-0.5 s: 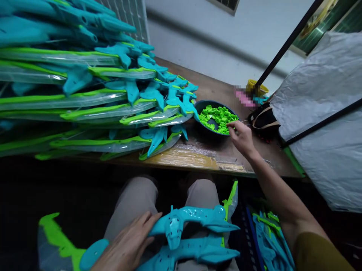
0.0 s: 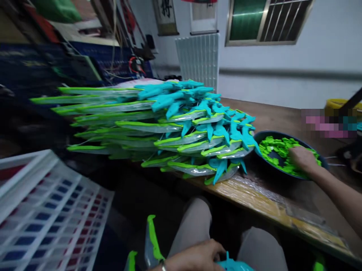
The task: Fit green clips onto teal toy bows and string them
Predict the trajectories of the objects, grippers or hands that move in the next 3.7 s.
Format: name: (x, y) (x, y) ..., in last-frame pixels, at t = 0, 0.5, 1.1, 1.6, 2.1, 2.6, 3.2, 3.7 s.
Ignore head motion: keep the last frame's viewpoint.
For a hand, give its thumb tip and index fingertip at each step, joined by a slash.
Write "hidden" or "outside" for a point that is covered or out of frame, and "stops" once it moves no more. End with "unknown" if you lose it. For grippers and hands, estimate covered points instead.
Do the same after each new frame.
teal and green toy bow: (227, 264) outside outside outside outside outside outside outside
left hand: outside/(225, 253) outside outside outside outside outside outside outside
right hand: (293, 153)/(292, 158) (305, 150)/(304, 146) outside outside outside outside outside outside

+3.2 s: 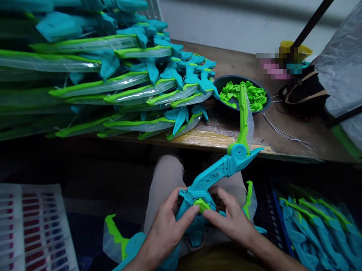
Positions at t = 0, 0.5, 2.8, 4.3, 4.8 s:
teal and green toy bow: (197, 201) (194, 197) (178, 123) (152, 137) (161, 136)
small green clip: (201, 205) (197, 202) hidden (132, 139) (149, 134)
left hand: (199, 202)/(195, 198) (200, 197)/(192, 201) (178, 116)/(185, 125) (166, 137)/(167, 135) (172, 136)/(175, 139)
right hand: (202, 211)/(200, 199) (200, 208)/(198, 196) (193, 132)/(178, 112) (164, 145)/(150, 141) (176, 139)/(164, 136)

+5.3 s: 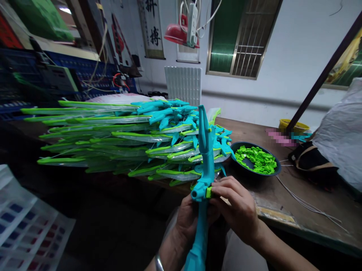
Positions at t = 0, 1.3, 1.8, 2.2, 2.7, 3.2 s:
teal and green toy bow: (203, 191) (240, 195) (241, 215) (242, 239) stops
small green clip: (209, 193) (245, 198) hidden hidden hidden outside
white bow string: hidden hidden (289, 189) (287, 186) (247, 221) outside
left hand: (207, 192)/(210, 189) (246, 189)/(238, 182) unknown
right hand: (213, 197)/(210, 194) (270, 232)/(255, 217) (292, 190)/(294, 193) (288, 182)/(289, 185) outside (291, 231)/(279, 228)

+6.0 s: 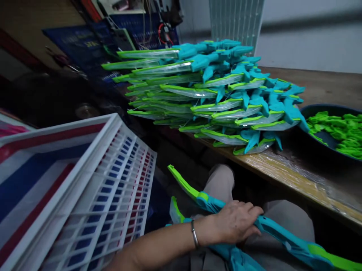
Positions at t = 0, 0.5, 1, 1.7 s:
teal and green toy bow: (252, 220) (252, 225) (264, 253) (178, 208)
white bow string: hidden hidden (279, 186) (236, 214)
left hand: (262, 239)/(261, 213) (179, 163)/(179, 161) (172, 173)/(188, 181) (175, 188)/(186, 199)

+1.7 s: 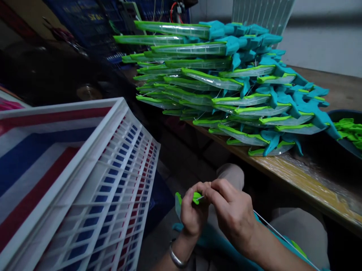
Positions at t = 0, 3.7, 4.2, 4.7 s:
teal and green toy bow: (280, 245) outside outside outside
white bow string: (270, 225) (278, 249) (323, 248) (308, 239)
left hand: (194, 188)/(205, 200) (192, 196)/(199, 188) unknown
right hand: (210, 196)/(201, 189) (198, 195)/(201, 194) (215, 198)/(220, 194) (231, 188)/(229, 181)

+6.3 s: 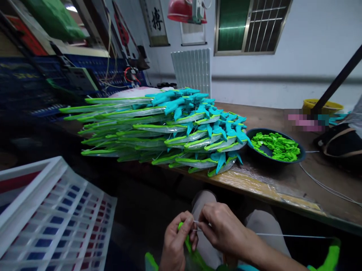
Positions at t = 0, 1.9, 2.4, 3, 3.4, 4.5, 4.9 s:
teal and green toy bow: (244, 267) (127, 64) hidden hidden hidden hidden hidden
teal and green toy bow: hidden hidden hidden outside outside (227, 270) (226, 243)
left hand: (193, 215)/(192, 231) outside unknown

